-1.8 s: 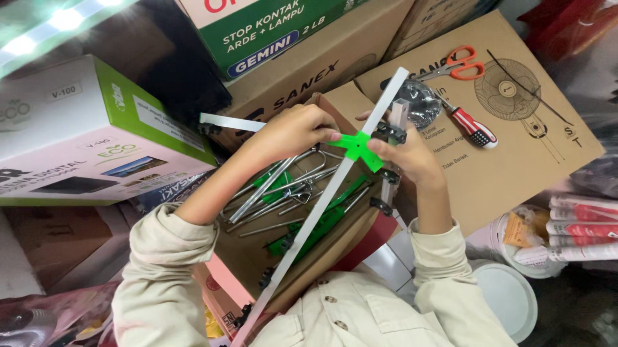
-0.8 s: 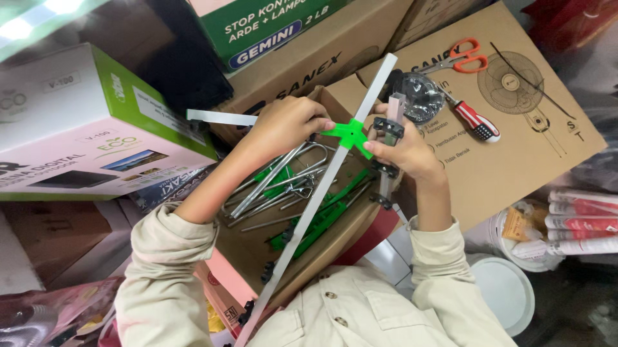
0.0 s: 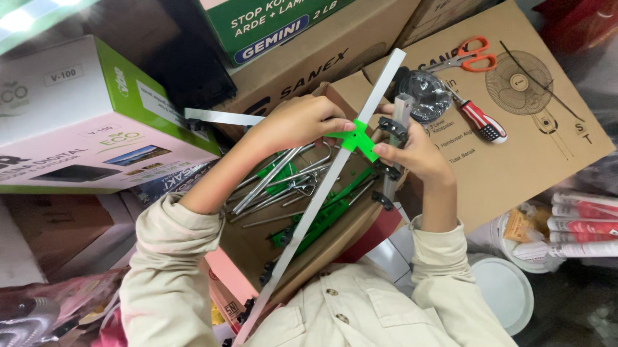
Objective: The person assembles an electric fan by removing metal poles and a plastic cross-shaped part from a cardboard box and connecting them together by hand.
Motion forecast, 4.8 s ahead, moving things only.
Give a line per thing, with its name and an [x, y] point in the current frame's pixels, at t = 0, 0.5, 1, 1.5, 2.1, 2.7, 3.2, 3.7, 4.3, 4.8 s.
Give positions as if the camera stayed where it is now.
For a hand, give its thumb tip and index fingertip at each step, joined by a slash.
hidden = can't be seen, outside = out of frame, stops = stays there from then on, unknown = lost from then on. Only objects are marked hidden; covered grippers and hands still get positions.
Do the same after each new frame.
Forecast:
short metal bar with black clips: [394, 152] [392, 154] [407, 148] [405, 201] [397, 207] [404, 214] [410, 211] stops
left hand: [353, 128]/[342, 134] [353, 125]/[345, 128] [351, 134]/[343, 135] [350, 134]/[336, 139] [351, 135]/[340, 137] [354, 142]/[343, 143] [352, 143]/[342, 143] [347, 143]/[336, 150] [352, 167]/[365, 132] [359, 166]/[367, 146]
right hand: [376, 150]/[376, 110] [372, 154]/[372, 115] [406, 125]/[412, 101] [399, 177]/[381, 156] [387, 184]/[374, 166] [386, 176]/[371, 161] [381, 175]/[368, 160] [384, 177]/[367, 165] [382, 173]/[367, 162] [384, 171]/[373, 150]

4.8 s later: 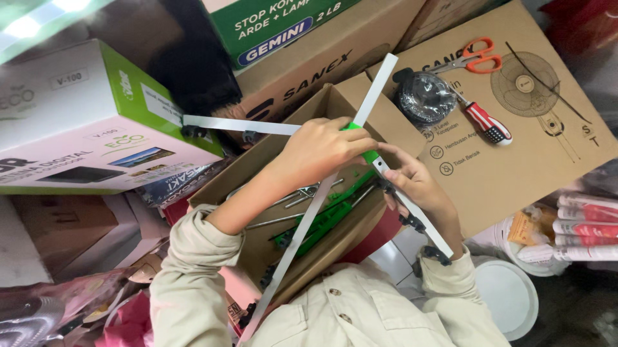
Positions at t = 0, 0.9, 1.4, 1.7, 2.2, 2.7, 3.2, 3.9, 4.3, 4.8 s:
metal pole frame with green cross connector: [350, 138] [348, 140] [348, 141] [351, 146] [426, 151] [491, 148] [484, 149] [475, 150] [476, 154] [466, 159]
short metal bar with black clips: [413, 208] [417, 213] [414, 210] [417, 214] [450, 236] [496, 234] [506, 223] [498, 207] [494, 210] [489, 214]
left hand: [361, 166]/[370, 146] [361, 167]/[361, 149] [362, 168]/[364, 150] [363, 172]/[369, 155] [427, 175]/[431, 163] [492, 171]/[502, 160] [486, 168]/[495, 158] [480, 167]/[483, 159] [481, 171]/[482, 160] [468, 176]/[476, 163]
right hand: [387, 171]/[376, 150] [382, 174]/[370, 160] [384, 175]/[372, 161] [386, 180]/[372, 168] [441, 191]/[428, 170] [494, 188]/[480, 173] [493, 180]/[475, 172] [481, 180]/[469, 175] [480, 184]/[472, 177] [478, 188]/[467, 181]

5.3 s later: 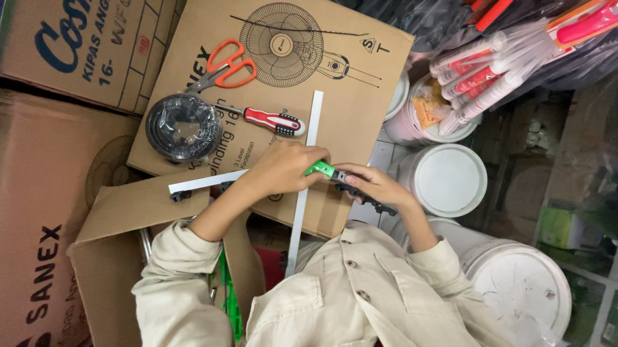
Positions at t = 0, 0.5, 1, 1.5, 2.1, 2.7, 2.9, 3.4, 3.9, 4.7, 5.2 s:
short metal bar with black clips: [369, 196] [369, 201] [370, 203] [370, 206] [371, 218] [361, 215] [361, 215] [362, 212] [362, 209] [365, 206] [371, 207]
left hand: [321, 178]/[321, 164] [325, 181]/[322, 168] [325, 181]/[327, 169] [324, 181]/[326, 169] [324, 183]/[324, 171] [323, 186]/[322, 177] [325, 187]/[325, 177] [323, 176]/[327, 155] [321, 171]/[319, 149] [322, 171]/[318, 149] [310, 163]/[300, 136]
right hand: [347, 178]/[333, 170] [341, 182]/[330, 178] [346, 183]/[333, 183] [340, 182]/[338, 193] [341, 186]/[332, 191] [332, 187]/[326, 196] [329, 187]/[324, 195] [328, 183]/[322, 187] [325, 180]/[326, 190] [328, 177]/[320, 179] [334, 180]/[322, 185]

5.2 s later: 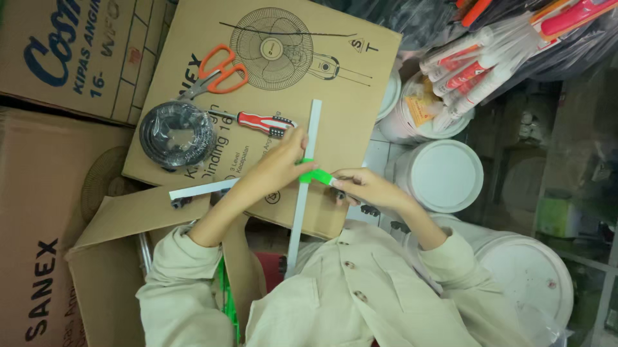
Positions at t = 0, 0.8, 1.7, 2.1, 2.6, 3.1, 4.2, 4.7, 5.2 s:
metal pole frame with green cross connector: [308, 172] [309, 173] [314, 173] [317, 175] [317, 176] [319, 176] [323, 177] stops
short metal bar with black clips: [377, 208] [375, 210] [381, 216] [383, 215] [386, 216] [387, 216] [390, 217] stops
left hand: [315, 166]/[305, 140] [318, 167]/[303, 168] [323, 171]/[304, 171] [327, 172]/[317, 168] [328, 180]/[318, 158] [329, 181]/[321, 159] [332, 183]/[322, 163] stops
right hand: [335, 182]/[326, 188] [333, 182]/[333, 193] [339, 186]/[342, 194] [341, 186]/[343, 193] [341, 186]/[339, 193] [341, 187]/[339, 197] [344, 187]/[338, 190] stops

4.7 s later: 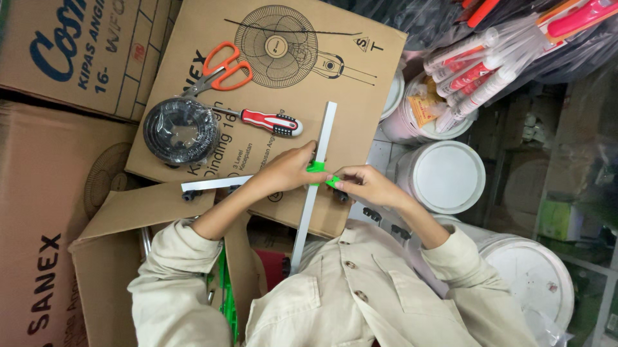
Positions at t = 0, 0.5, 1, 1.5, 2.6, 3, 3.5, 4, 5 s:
left hand: [329, 179]/[316, 157] [330, 179]/[317, 157] [330, 179]/[317, 158] [330, 181]/[319, 159] [330, 180]/[320, 158] [331, 179]/[321, 158] [314, 179]/[306, 166] [305, 177]/[305, 168] [306, 177]/[305, 168]

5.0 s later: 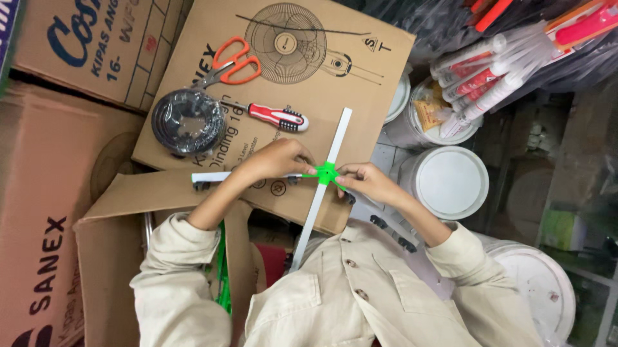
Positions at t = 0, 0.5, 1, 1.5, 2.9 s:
metal pole frame with green cross connector: [326, 173] [335, 168] [353, 174] [362, 185] [312, 128]
short metal bar with black clips: [386, 222] [393, 217] [411, 232] [415, 246] [366, 193]
left hand: [312, 174]/[311, 166] [322, 167]/[323, 164] [341, 172]/[329, 169] [351, 181]/[335, 176] [261, 199]/[275, 201]
right hand: [338, 181]/[331, 181] [345, 172]/[340, 181] [364, 178]/[356, 185] [373, 189]/[363, 193] [332, 128]/[322, 137]

